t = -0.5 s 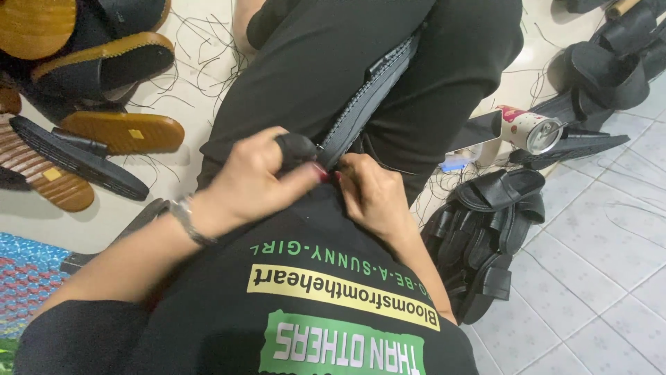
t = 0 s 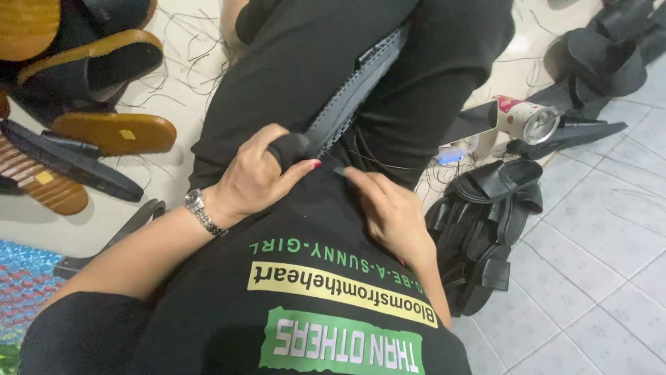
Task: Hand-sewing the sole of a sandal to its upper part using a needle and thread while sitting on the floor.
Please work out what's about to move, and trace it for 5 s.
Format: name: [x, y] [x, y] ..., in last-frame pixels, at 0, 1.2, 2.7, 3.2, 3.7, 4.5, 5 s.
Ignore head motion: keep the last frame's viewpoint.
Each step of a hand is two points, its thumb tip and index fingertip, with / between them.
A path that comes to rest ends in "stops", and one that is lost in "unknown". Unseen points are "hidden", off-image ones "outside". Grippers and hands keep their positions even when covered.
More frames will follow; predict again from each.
black slide sandal: [352, 96] [355, 94] [356, 93] [356, 88] [355, 93] [363, 97] [441, 88]
wooden-handled sewing awl: [343, 173] [374, 172] [406, 204] [485, 192] [429, 105] [460, 121] [613, 56]
black sewing thread: [377, 165] [377, 165] [377, 165] [377, 165] hidden hidden [442, 119]
left hand: [318, 160]/[296, 143] [324, 167]/[312, 124] [332, 164]/[296, 163] [275, 170]/[250, 157] [266, 170]/[284, 148] outside [331, 114]/[387, 31]
right hand: [368, 192]/[352, 168] [364, 173]/[354, 165] [419, 210]/[424, 195] [475, 175]/[483, 144] [397, 91]/[434, 59] [447, 114]/[456, 91] [542, 39]/outside

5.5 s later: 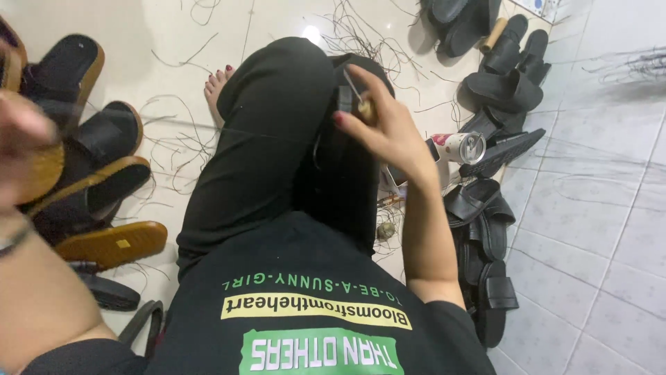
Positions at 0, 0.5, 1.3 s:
black slide sandal: [337, 135] [356, 122] [358, 138]
wooden-handled sewing awl: [362, 103] [377, 154] [377, 164]
black sewing thread: [260, 135] [329, 149] [329, 149]
left hand: [43, 128]/[62, 107] [326, 130]/[315, 110] [369, 129]/[358, 107]
right hand: [347, 115]/[352, 75] [391, 170]/[374, 140] [391, 180]/[376, 152]

